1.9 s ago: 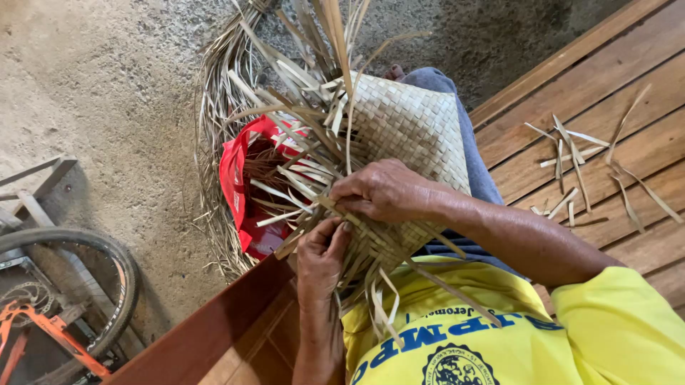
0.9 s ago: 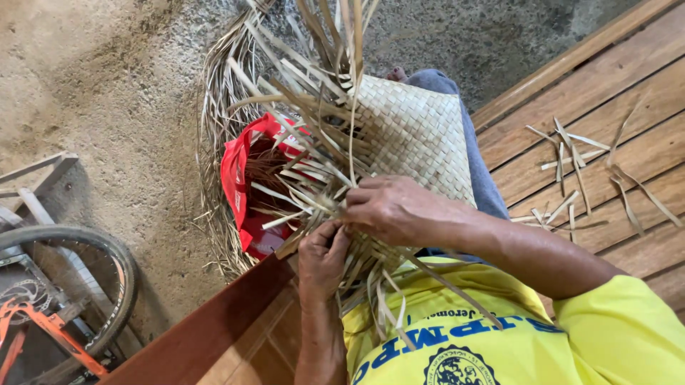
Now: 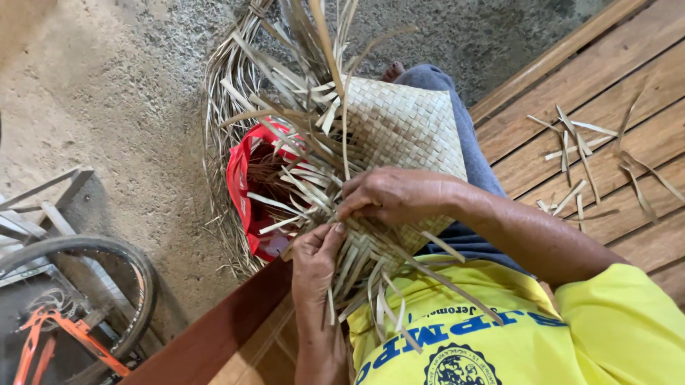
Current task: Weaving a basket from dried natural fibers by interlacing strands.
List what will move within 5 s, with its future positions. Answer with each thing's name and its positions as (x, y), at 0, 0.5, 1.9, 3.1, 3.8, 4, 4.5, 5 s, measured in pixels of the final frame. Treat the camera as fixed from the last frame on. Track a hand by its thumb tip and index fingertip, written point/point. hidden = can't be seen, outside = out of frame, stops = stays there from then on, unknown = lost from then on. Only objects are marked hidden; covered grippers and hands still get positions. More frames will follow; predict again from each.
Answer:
left hand: (343, 224)/(350, 231) (324, 223)/(342, 230) (343, 231)/(349, 236) (349, 222)/(355, 231) (346, 218)/(353, 223) (345, 220)/(352, 224) (347, 218)/(355, 223) (347, 224)/(354, 231)
right hand: (353, 217)/(342, 226) (358, 210)/(338, 225) (342, 219)/(337, 218) (377, 255)/(379, 257) (395, 247)/(391, 242) (386, 238)/(373, 234) (382, 237)/(380, 231) (378, 238)/(360, 235)

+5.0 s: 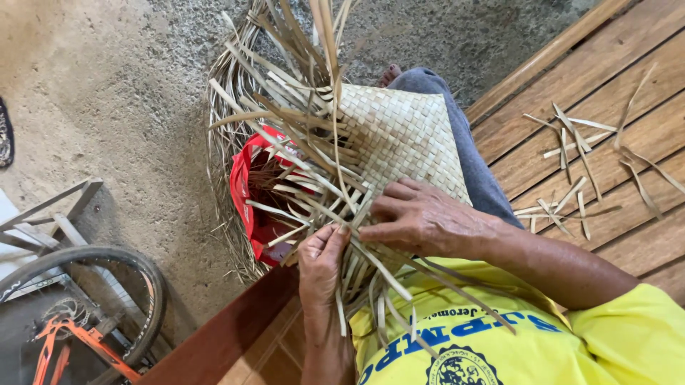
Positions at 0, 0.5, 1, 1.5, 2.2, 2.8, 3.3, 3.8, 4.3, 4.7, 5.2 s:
left hand: (347, 227)/(354, 233) (348, 223)/(353, 232) (346, 223)/(352, 230) (348, 224)/(354, 229) (343, 225)/(349, 235) (344, 227)/(349, 232) (349, 223)/(358, 232) (343, 226)/(346, 233) (337, 226)/(340, 235) (332, 222)/(348, 225) (350, 226)/(353, 229)
right hand: (376, 240)/(358, 237) (365, 228)/(347, 233) (364, 230)/(346, 236) (381, 240)/(365, 238) (366, 243)/(349, 238) (406, 269)/(398, 270) (407, 285)/(407, 291) (382, 244)/(376, 245) (393, 182)/(383, 182) (394, 192)/(384, 193) (397, 220)/(385, 223)

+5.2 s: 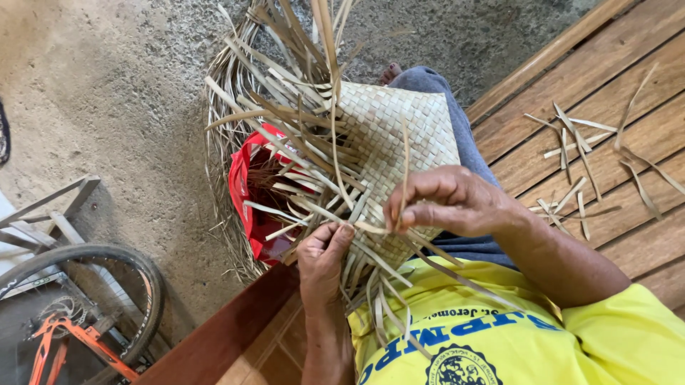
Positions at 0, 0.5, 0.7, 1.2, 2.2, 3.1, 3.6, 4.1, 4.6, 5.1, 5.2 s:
partly woven fiber basket: (383, 169) (384, 168) (383, 168) (382, 168) (382, 168) (382, 158) stops
left hand: (350, 225)/(353, 228) (349, 226)/(354, 233) (343, 225)/(346, 230) (341, 224)/(345, 230) (343, 219)/(349, 225) (323, 216)/(349, 223) (347, 236)/(344, 228) (331, 226)/(340, 226) (349, 225)/(349, 225) stops
right hand: (398, 219)/(386, 221) (396, 236)/(385, 236) (396, 224)/(386, 225) (405, 225)/(394, 232) (382, 253)/(367, 260) (330, 223)/(351, 214) (333, 213)/(352, 208) (333, 216)/(334, 211) (328, 214)/(333, 214) (331, 209)/(328, 211) (332, 211)/(328, 211)

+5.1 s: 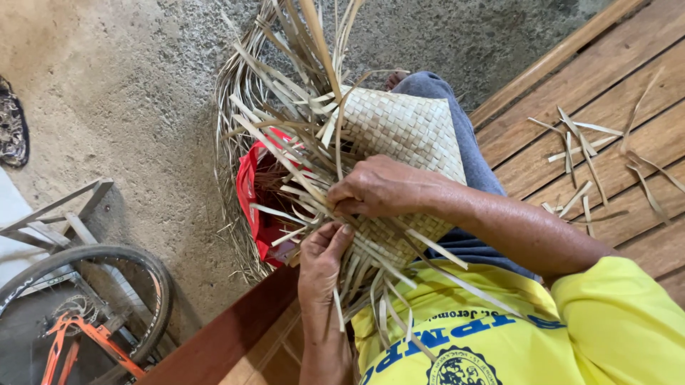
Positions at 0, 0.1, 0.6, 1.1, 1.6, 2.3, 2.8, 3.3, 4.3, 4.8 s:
left hand: (350, 223)/(352, 228) (353, 222)/(355, 226) (353, 217)/(359, 214) (357, 219)/(356, 238) (355, 222)/(358, 242) (360, 213)/(364, 228) (354, 215)/(362, 212) (363, 218)/(366, 219) (371, 220)/(372, 217) (368, 210)/(373, 208)
right hand: (336, 210)/(333, 213) (337, 212)/(334, 213) (381, 248)/(388, 250) (350, 217)/(346, 206) (341, 212)/(337, 212) (362, 224)/(356, 224) (379, 235)/(366, 230) (400, 220)/(386, 203) (387, 225)/(366, 221) (362, 213)/(362, 205)

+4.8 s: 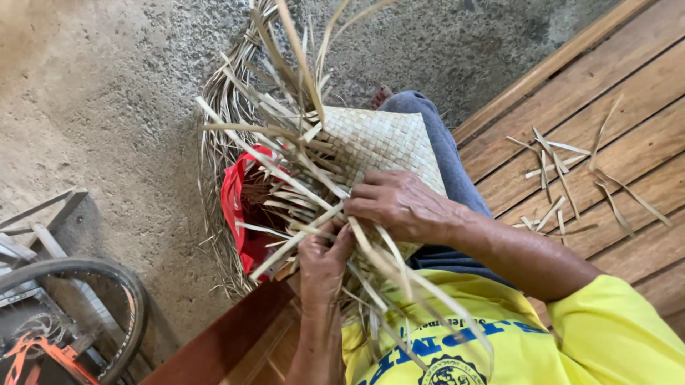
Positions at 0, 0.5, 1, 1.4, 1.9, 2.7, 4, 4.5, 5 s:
partly woven fiber basket: (375, 173) (383, 167) (399, 165) (392, 150) (398, 152) (388, 145) (388, 149) stops
left hand: (356, 221)/(360, 219) (361, 205)/(354, 211) (371, 209)/(365, 212) (372, 202)/(371, 201) (378, 202)/(373, 205) (357, 188)/(373, 203) (335, 223)/(340, 219) (336, 233)/(336, 232) (344, 227)/(342, 226)
right hand: (350, 224)/(350, 216) (374, 229)/(375, 225) (411, 231)/(406, 237) (366, 188)/(366, 176) (396, 208)/(388, 208) (363, 195)/(360, 194) (367, 228)/(371, 213) (322, 224)/(328, 221) (338, 198)/(359, 200)

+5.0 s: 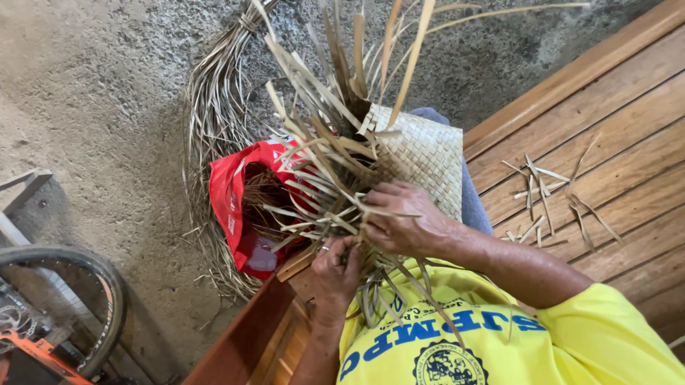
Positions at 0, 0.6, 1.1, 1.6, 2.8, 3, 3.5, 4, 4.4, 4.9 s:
left hand: (358, 244)/(356, 243) (359, 236)/(362, 242) (362, 233)/(364, 235) (363, 229)/(365, 230) (364, 232)/(366, 234) (367, 227)/(372, 229) (367, 229)/(369, 230) (367, 225)/(374, 230) (367, 228)/(374, 234) (364, 234)/(373, 230)
right hand: (361, 225)/(378, 226) (400, 209)/(404, 195) (371, 226)/(380, 213) (366, 218)/(384, 208) (366, 222)/(371, 218) (366, 216)/(368, 214) (367, 220)/(365, 217) (378, 228)/(376, 220) (377, 223)/(367, 210) (388, 244)/(372, 239)

